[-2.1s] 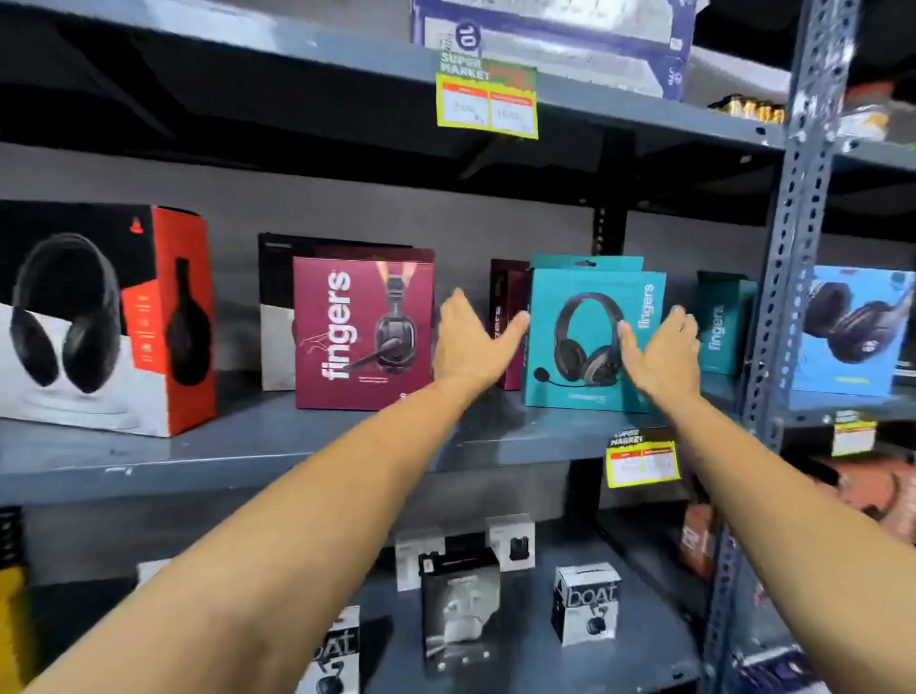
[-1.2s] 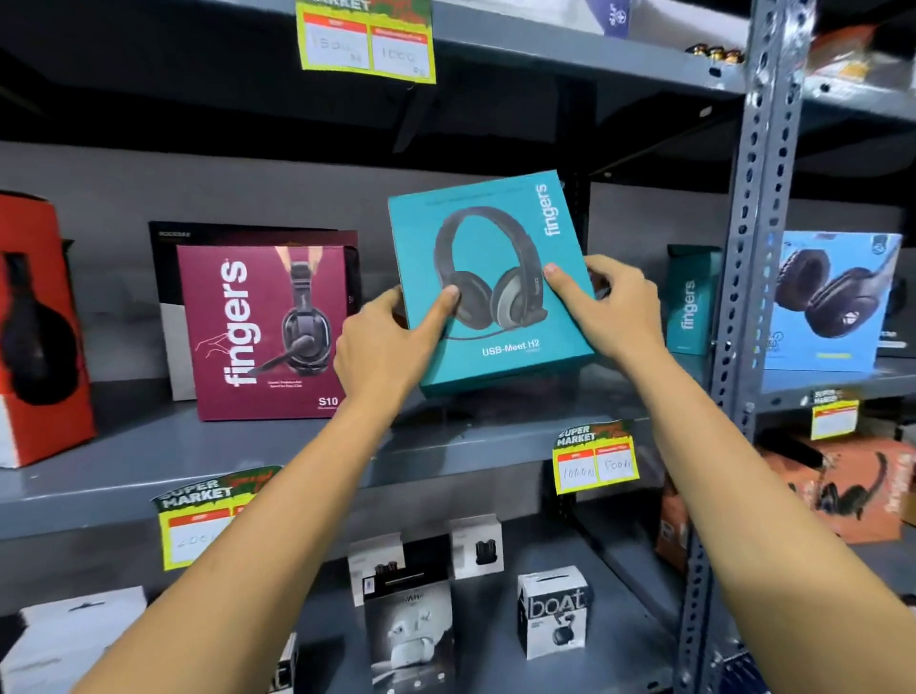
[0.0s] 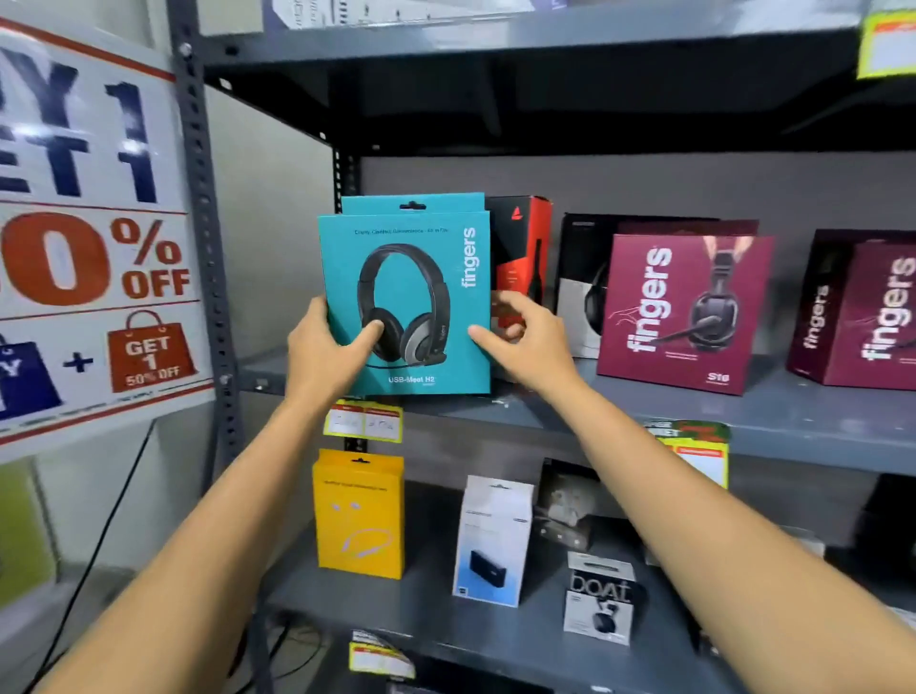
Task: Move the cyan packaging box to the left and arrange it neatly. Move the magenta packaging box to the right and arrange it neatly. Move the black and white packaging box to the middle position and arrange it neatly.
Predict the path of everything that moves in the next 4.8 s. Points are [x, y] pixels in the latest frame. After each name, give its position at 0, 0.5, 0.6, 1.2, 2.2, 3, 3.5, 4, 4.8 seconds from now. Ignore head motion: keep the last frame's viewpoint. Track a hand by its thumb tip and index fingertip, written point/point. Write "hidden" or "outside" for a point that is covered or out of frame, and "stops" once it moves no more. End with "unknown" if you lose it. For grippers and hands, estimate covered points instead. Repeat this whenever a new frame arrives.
cyan Fingers headset box: [406, 301] [333, 289] [330, 290] [322, 292] stops
magenta Fingers S10 headset box: [684, 310] [684, 310] [684, 310] [684, 310] [700, 296] outside outside outside outside
black and white Rockerz headphone box: [515, 258] [515, 258] [515, 258] [515, 258] [515, 258] [515, 258] [515, 258] [515, 258] [514, 291]
left hand: [378, 321]/[351, 311] [298, 310]/[277, 291] [295, 310]/[271, 294] [424, 340]/[413, 327] [661, 276]/[608, 279] outside/[877, 342] outside/[886, 362] [668, 315]/[652, 331] [480, 309]/[421, 275]
right hand: [473, 326]/[492, 296] [376, 318]/[391, 295] [380, 322]/[391, 307] [586, 358]/[598, 373] [747, 306]/[796, 345] outside outside [745, 345]/[771, 347] [564, 332]/[596, 266]

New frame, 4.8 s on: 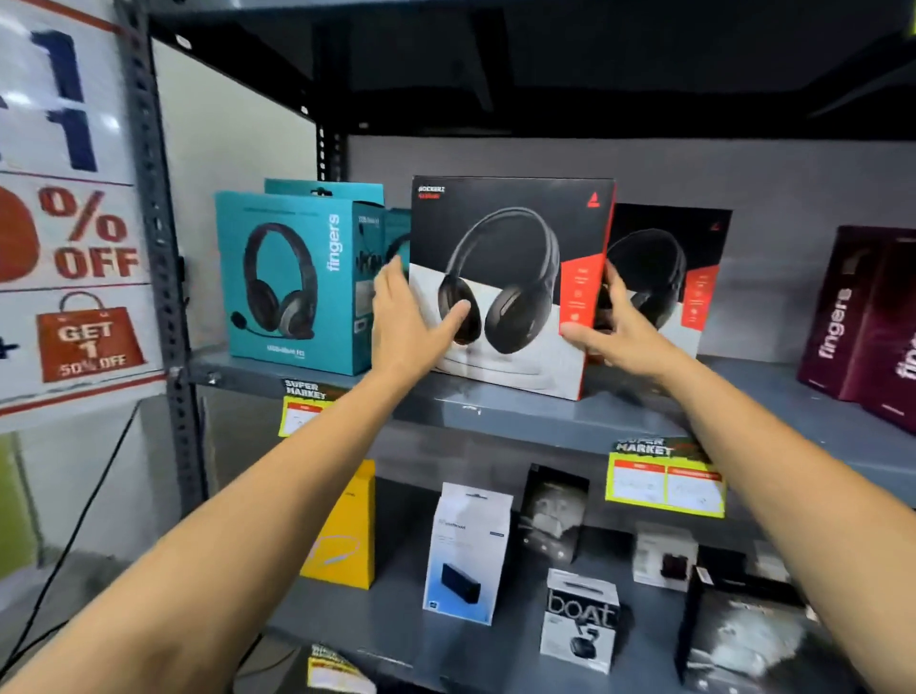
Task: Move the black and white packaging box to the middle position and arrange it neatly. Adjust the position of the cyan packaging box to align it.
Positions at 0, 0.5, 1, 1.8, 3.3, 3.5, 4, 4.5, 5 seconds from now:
cyan Fingers headset box: [292, 280] [292, 280] [292, 280] [292, 280] [398, 285] [406, 284] [408, 281] [402, 281] [400, 282]
black and white Rockerz headphone box: [505, 285] [586, 261] [659, 294] [683, 296] [671, 293] stops
left hand: [465, 304]/[401, 263] [529, 244]/[473, 243] [606, 323]/[569, 281] [595, 332]/[549, 292] [371, 310]/[340, 272] [372, 324]/[362, 294] [373, 323]/[377, 301] stops
right hand: [558, 332]/[598, 259] [696, 252]/[678, 247] [755, 315]/[758, 287] [764, 319]/[797, 358] [408, 290]/[440, 289] [400, 300]/[473, 291] [412, 311]/[430, 296] [400, 319]/[429, 304] [399, 318]/[444, 300]

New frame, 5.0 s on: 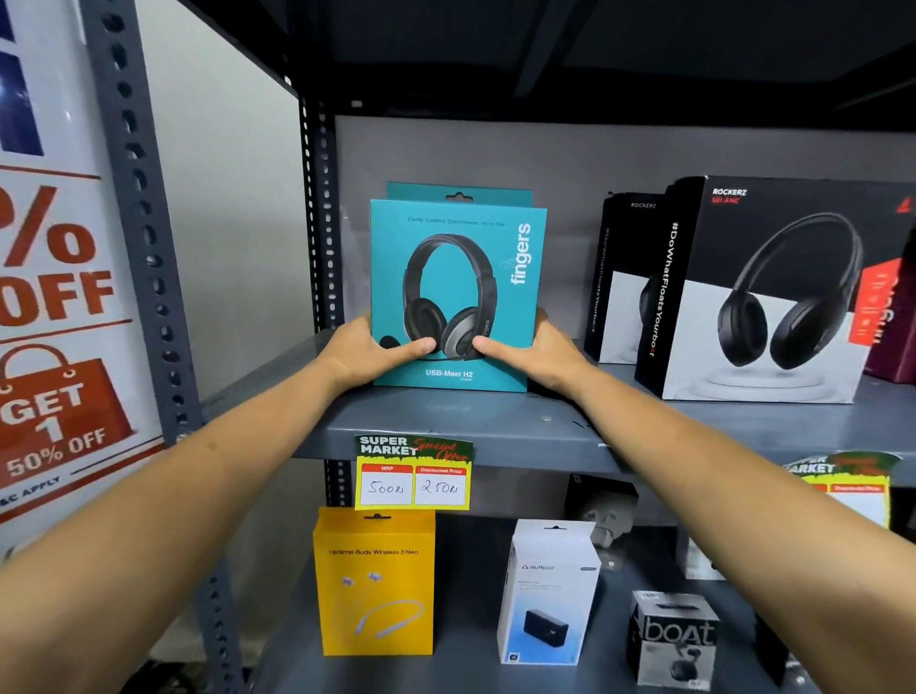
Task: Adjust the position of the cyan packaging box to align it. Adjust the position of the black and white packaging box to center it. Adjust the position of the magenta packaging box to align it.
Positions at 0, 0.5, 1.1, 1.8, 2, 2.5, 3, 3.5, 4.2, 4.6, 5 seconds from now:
cyan Fingers headset box: [457, 293] [420, 296] stops
magenta Fingers S10 headset box: [895, 315] [895, 315] [895, 315] [895, 315] [895, 315] [895, 315] [895, 315] [895, 315] [841, 308] [808, 304] [801, 307]
black and white Rockerz headphone box: [780, 289] [780, 289] [740, 291] [723, 289] [725, 291] [718, 289] [729, 289] stops
left hand: [436, 342]/[410, 315] [445, 293]/[398, 305] [703, 343]/[624, 314] [693, 351]/[645, 321] [695, 353]/[646, 324] [679, 353]/[639, 337] [693, 353]/[645, 327] [769, 329]/[711, 307] outside outside outside
right hand: [472, 339]/[501, 311] [659, 335]/[699, 307] [785, 347]/[782, 326] [763, 335]/[761, 329] [773, 335]/[773, 330] [779, 336]/[765, 340] [777, 340]/[806, 354] outside outside outside outside

